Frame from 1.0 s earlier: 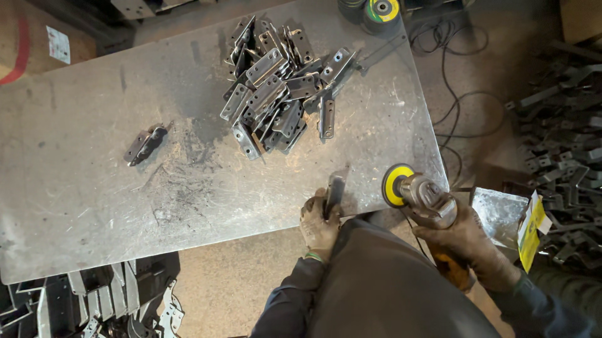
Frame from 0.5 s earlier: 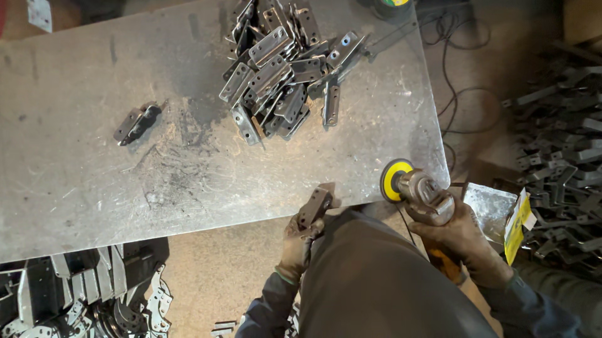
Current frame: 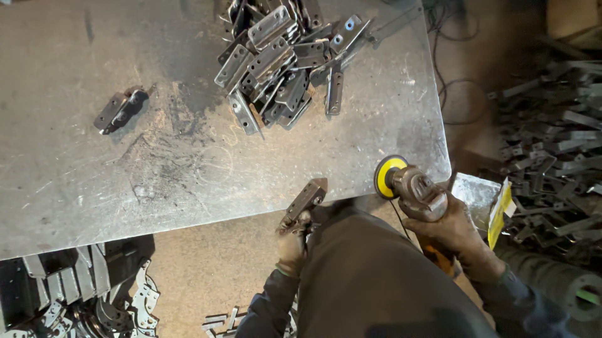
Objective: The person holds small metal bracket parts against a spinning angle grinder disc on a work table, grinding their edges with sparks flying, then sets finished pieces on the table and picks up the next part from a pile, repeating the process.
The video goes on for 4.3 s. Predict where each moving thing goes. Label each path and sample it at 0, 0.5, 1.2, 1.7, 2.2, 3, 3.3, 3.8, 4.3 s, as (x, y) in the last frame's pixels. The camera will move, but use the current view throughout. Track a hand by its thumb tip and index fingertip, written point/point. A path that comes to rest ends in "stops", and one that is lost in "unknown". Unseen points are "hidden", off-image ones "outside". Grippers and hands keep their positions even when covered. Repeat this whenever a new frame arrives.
angle grinder with yellow disc: (411, 189) (399, 193) (360, 188) (358, 193) (372, 188) (330, 188) (329, 191) (353, 188) (386, 188)
small metal bracket with holes: (303, 205) (328, 198) (331, 198) (329, 197) (334, 195) (321, 202) (321, 203) (327, 197) (333, 197)
left hand: (306, 215)/(307, 211) (321, 207)/(322, 205) (325, 208)/(332, 202) (329, 207)/(331, 204) (324, 208)/(332, 201) (322, 201)/(320, 208) (323, 202)/(320, 206) (327, 202)/(326, 200) (328, 206)/(326, 202)
right hand: (406, 222)/(411, 194) (394, 222)/(408, 191) (358, 218)/(377, 178) (356, 220)/(377, 183) (368, 218)/(389, 180) (337, 216)/(342, 181) (338, 215)/(344, 179) (354, 218)/(367, 184) (382, 218)/(402, 186)

